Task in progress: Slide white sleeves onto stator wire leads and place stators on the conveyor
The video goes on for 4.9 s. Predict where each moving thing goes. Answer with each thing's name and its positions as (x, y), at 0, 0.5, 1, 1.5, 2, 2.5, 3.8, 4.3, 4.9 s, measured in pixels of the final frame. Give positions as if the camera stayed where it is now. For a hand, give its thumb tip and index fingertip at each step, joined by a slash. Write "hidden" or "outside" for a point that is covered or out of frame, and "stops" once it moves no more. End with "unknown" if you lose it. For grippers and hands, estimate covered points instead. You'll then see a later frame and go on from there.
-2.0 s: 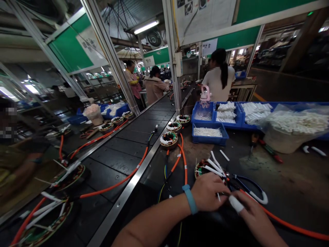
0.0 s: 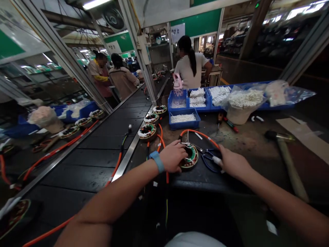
stator with orange cable: (187, 155) (184, 154) (183, 154) (182, 153) (183, 153) (182, 154) (181, 155) stops
left hand: (186, 173)/(187, 160) (182, 171)/(182, 156) (187, 158)/(182, 159) (187, 166)/(184, 158) (185, 168)/(183, 162) (180, 170)/(181, 159) (180, 162)/(186, 160) (170, 162)/(175, 156) (180, 171)/(176, 167)
right hand: (218, 158)/(218, 147) (203, 166)/(197, 146) (190, 168)/(189, 147) (192, 168)/(189, 147) (194, 167)/(188, 147) (192, 168)/(188, 147) (192, 166)/(185, 156) (188, 164)/(183, 159) (190, 158)/(189, 160)

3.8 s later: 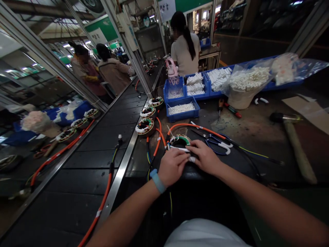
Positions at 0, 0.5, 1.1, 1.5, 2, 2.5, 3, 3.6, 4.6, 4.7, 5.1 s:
white sleeve: (194, 125) (194, 125) (194, 125) (194, 125) (194, 125) (194, 125) (194, 125) (197, 118) (181, 171) (178, 168) (176, 164)
left hand: (181, 156)/(187, 154) (171, 156)/(175, 149) (181, 164)/(177, 160) (182, 162)/(182, 158) (184, 164)/(180, 160) (183, 161)/(181, 159) (184, 162)/(180, 159) (185, 163)/(181, 145) (180, 164)/(185, 147) stops
right hand: (193, 157)/(185, 149) (189, 156)/(183, 151) (191, 150)/(190, 152) (192, 151)/(191, 152) (189, 149)/(188, 151) (197, 163)/(186, 156) (190, 157)/(184, 157) (202, 130)/(197, 127) (195, 180)/(188, 176) (191, 177)/(185, 173) (183, 167)/(180, 165)

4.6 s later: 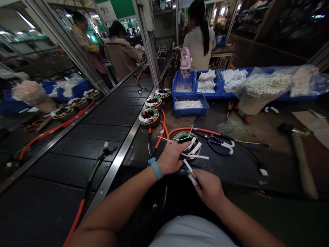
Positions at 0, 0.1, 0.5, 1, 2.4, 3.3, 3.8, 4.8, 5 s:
white sleeve: (189, 168) (187, 164) (184, 159) (191, 160) (195, 155) hidden hidden hidden hidden
left hand: (182, 160)/(191, 144) (182, 159)/(191, 143) (183, 159)/(191, 145) (187, 158)/(191, 145) (183, 153)/(188, 139) (185, 155)/(192, 146) (188, 156)/(192, 147) (188, 154)/(192, 143) (197, 158)/(191, 150)
right hand: (198, 179)/(191, 173) (195, 175)/(188, 170) (186, 164)/(184, 162) (193, 164)/(192, 160) (198, 159)/(195, 156) (197, 152)/(189, 146) (199, 148)/(192, 147) stops

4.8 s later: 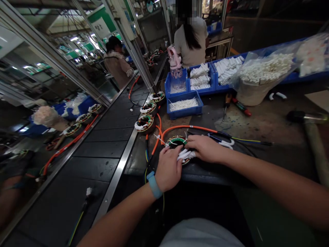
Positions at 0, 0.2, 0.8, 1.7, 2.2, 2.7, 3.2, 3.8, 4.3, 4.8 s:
left hand: (181, 160)/(185, 147) (191, 163)/(185, 154) (175, 166)/(182, 149) (175, 164)/(182, 149) (178, 168)/(178, 146) (177, 163)/(181, 150) (178, 162)/(180, 150) (186, 163)/(184, 153) (191, 162)/(184, 156) (191, 160)/(186, 156)
right hand: (191, 152)/(186, 151) (191, 150)/(188, 152) (192, 150)/(189, 152) (186, 159)/(187, 153) (185, 167)/(180, 165) (179, 165)/(178, 164) (187, 159)/(181, 154) (188, 164)/(182, 156) (190, 153)/(189, 153) (189, 157)/(188, 155)

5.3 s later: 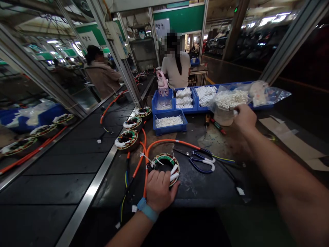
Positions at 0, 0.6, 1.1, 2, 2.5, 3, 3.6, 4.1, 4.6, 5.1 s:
white cable tie: hidden (237, 110) (189, 201) (177, 187) (169, 175) (169, 175) (165, 172) (160, 167) (160, 167) (161, 173)
left hand: (177, 180)/(172, 175) (178, 181)/(172, 173) (172, 182)/(173, 170) (170, 182)/(169, 164) (170, 184)/(179, 172) (170, 184)/(179, 171) (169, 185)/(178, 171) (173, 181)/(171, 181) (179, 183)/(172, 181) (166, 193)/(164, 177)
right hand: (236, 112)/(236, 108) (241, 108)/(241, 103) (216, 238)/(208, 236) (177, 186)/(179, 182) (180, 193)/(181, 187) (179, 193)/(182, 186) (175, 184)/(177, 184) (171, 163)/(174, 166) (171, 168)/(173, 171) (183, 174)/(174, 166)

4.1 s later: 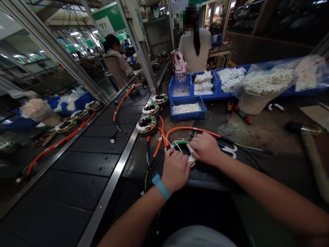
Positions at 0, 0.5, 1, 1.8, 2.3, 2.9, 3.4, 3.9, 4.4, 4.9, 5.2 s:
white cable tie: hidden hidden hidden hidden hidden (234, 133) (198, 184) (187, 166) (185, 164) (179, 155) (182, 155)
left hand: (190, 163)/(188, 163) (197, 165)/(189, 163) (183, 172)/(182, 158) (182, 163)/(185, 152) (179, 163)/(187, 153) (180, 165)/(186, 152) (180, 165)/(185, 149) (181, 164)/(186, 152) (179, 166)/(190, 162) (179, 166)/(188, 161) (183, 167)/(183, 164)
right hand: (189, 147)/(191, 150) (188, 151)/(190, 154) (201, 158)/(192, 150) (205, 161)/(193, 151) (272, 93)/(273, 89) (247, 142)/(245, 137) (223, 220)/(214, 219) (191, 173)/(190, 170) (191, 175)/(190, 171) (187, 166)/(188, 167) (188, 167)/(194, 169)

